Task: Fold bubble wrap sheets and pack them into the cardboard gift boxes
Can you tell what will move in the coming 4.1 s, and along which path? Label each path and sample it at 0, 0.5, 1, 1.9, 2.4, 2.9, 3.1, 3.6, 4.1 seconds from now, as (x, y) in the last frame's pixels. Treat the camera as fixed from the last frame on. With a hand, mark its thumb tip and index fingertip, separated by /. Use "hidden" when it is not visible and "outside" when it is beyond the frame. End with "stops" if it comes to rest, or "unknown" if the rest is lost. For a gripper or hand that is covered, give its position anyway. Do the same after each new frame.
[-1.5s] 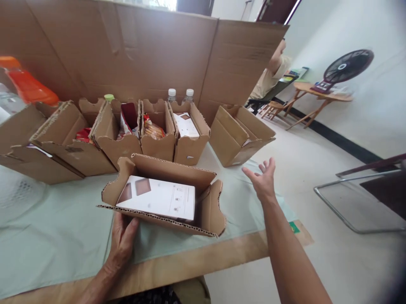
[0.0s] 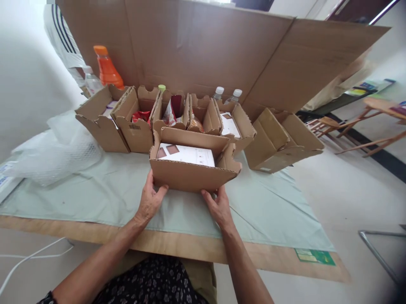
long clear bubble wrap sheet: hidden hidden (66, 144) (131, 177) (180, 205) (178, 206) (178, 206) (178, 205) (184, 207)
left hand: (166, 183)/(161, 168) (121, 175)/(116, 162) (70, 157)/(70, 158) (128, 189)/(131, 177) (131, 194)/(128, 175) (137, 198)/(127, 176) (169, 223)/(170, 195) (180, 241)/(189, 211) (139, 201)/(137, 191)
right hand: (203, 186)/(208, 177) (210, 197)/(219, 184) (207, 198)/(210, 191) (152, 196)/(154, 191) (220, 212)/(224, 207) (215, 204)/(227, 189) (164, 214)/(165, 193) (191, 215)/(191, 197) (227, 208)/(232, 202)

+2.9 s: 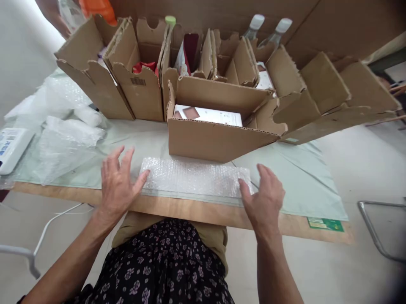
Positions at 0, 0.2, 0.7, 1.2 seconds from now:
left hand: (151, 170)/(137, 147) (186, 194)/(186, 167) (198, 210)/(207, 184) (153, 173)/(149, 163)
right hand: (236, 177)/(251, 162) (179, 185)/(179, 165) (208, 187)/(208, 170) (246, 181)/(251, 175)

